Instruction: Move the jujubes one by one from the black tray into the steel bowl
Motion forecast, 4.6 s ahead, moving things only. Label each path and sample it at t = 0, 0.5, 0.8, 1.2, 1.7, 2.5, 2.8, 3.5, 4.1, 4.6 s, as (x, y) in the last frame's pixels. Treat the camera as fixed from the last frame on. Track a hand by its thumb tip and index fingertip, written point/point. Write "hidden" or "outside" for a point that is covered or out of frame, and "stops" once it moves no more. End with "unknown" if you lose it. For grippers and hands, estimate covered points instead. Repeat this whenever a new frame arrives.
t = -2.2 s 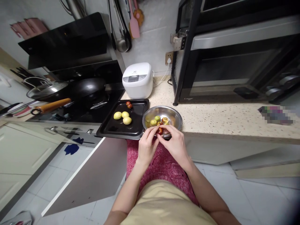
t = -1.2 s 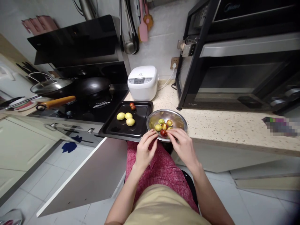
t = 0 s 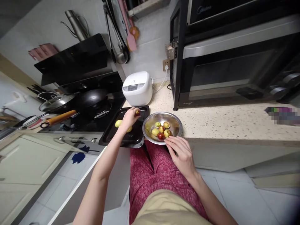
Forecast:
red-brown jujube: (137, 113) (153, 130) stops
red-brown jujube: (129, 111) (129, 111) (129, 111) (129, 111) (129, 111) (138, 112) (143, 112) (167, 126) stops
left hand: (139, 117)/(141, 113) (157, 136)/(158, 131) (156, 136)/(158, 132) (153, 134)/(157, 131) (139, 118)/(141, 114) (134, 116)/(135, 116) (146, 116)/(147, 112) (169, 130)/(171, 127) (165, 128)/(173, 124) (160, 128)/(171, 123)

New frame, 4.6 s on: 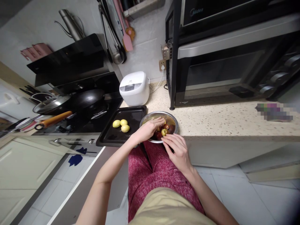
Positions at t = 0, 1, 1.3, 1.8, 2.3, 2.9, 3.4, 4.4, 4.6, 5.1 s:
large yellow oval fruit: (125, 129) (125, 129) (125, 129) (125, 129) (121, 133) (164, 121) (160, 121) stops
left hand: (157, 127)/(168, 122) (134, 147)/(137, 138) (128, 149)/(131, 140) (118, 147)/(120, 138) (118, 146)/(122, 138) (149, 150)/(151, 137) (153, 151)/(154, 136) (123, 128)/(129, 121) (121, 127)/(129, 122) (124, 126)/(129, 121)
right hand: (166, 142)/(160, 140) (164, 142)/(161, 139) (139, 138)/(134, 134) (126, 131)/(126, 129) (122, 135)/(119, 133) (162, 123)/(161, 117) (160, 123)/(157, 115) (168, 132)/(164, 128) (168, 135)/(164, 132) (168, 138)/(164, 136)

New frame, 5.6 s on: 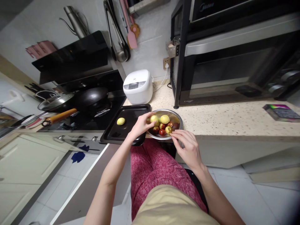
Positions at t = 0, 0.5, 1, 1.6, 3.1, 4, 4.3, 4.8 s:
large yellow oval fruit: (121, 121) (121, 121) (121, 121) hidden (164, 127) stops
left hand: (156, 122)/(157, 115) (158, 121)/(156, 110) (158, 123)/(157, 112) (127, 121)/(127, 115) (160, 129)/(166, 123) (160, 130)/(164, 122) (153, 129)/(155, 119) (155, 125)/(158, 118)
right hand: (173, 138)/(170, 136) (174, 137)/(170, 136) (174, 138)/(170, 136) (171, 139)/(167, 137) (175, 138)/(171, 137) (174, 138)/(170, 137) (173, 138)/(169, 137) (168, 136)/(164, 131)

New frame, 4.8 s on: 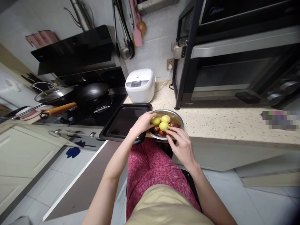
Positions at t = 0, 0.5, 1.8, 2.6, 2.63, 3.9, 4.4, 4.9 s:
left hand: (155, 125)/(158, 118) (156, 127)/(161, 118) (156, 124)/(160, 118) (157, 126)/(158, 117) (156, 126)/(158, 118) (157, 126)/(162, 119) (158, 131)/(160, 119) (158, 131)/(159, 120)

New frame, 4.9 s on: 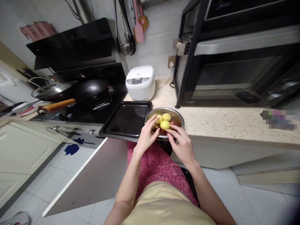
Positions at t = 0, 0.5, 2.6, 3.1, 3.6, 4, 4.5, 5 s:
steel bowl: (165, 122) (165, 122) (165, 122) (164, 123) (149, 113) (134, 111) (130, 109) (136, 107)
large yellow oval fruit: (166, 117) (166, 117) (166, 117) (166, 118) (149, 106) hidden hidden hidden
large yellow oval fruit: (159, 119) (157, 120) (157, 120) (157, 120) (139, 115) (126, 111) (120, 114) (121, 114)
large yellow oval fruit: (165, 125) (165, 125) (165, 125) (167, 129) (150, 118) (131, 119) (127, 120) (129, 122)
yellow jujube with brown spots: hidden (170, 130) (170, 130) (158, 124) (147, 118) (139, 114) (136, 112) (140, 112)
left hand: (159, 129)/(160, 118) (143, 137)/(147, 134) (149, 144)/(155, 141) (155, 137)/(154, 127) (160, 120)/(155, 106) (142, 117)/(133, 105) (138, 117)/(125, 107) (139, 119)/(125, 109)
right hand: (169, 134)/(164, 130) (177, 137)/(172, 133) unknown

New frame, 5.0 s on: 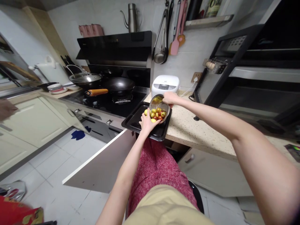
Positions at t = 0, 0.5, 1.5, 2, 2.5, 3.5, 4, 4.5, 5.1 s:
steel bowl: (159, 109) (162, 108) (173, 100) (190, 130) (185, 131) stops
large yellow oval fruit: (147, 112) (135, 116) stops
yellow jujube with brown spots: (163, 114) (164, 116) (164, 119) (164, 119) (164, 119) (164, 118) (164, 118) (164, 118) (183, 127)
left hand: (160, 121)/(148, 109) (160, 121)/(148, 113) (160, 122)/(150, 113) (160, 131)/(153, 118) (177, 146)/(178, 133) (162, 122)/(167, 119) (163, 116)/(165, 117) (163, 120)/(166, 118) (184, 130)/(186, 126)
right hand: (163, 102)/(165, 104) (163, 102)/(166, 102) (179, 94)/(181, 94) (201, 131)/(203, 134) (195, 131)/(197, 137) (202, 135)/(199, 123) (206, 132)/(204, 121) (207, 135)/(199, 124) (205, 137)/(199, 126)

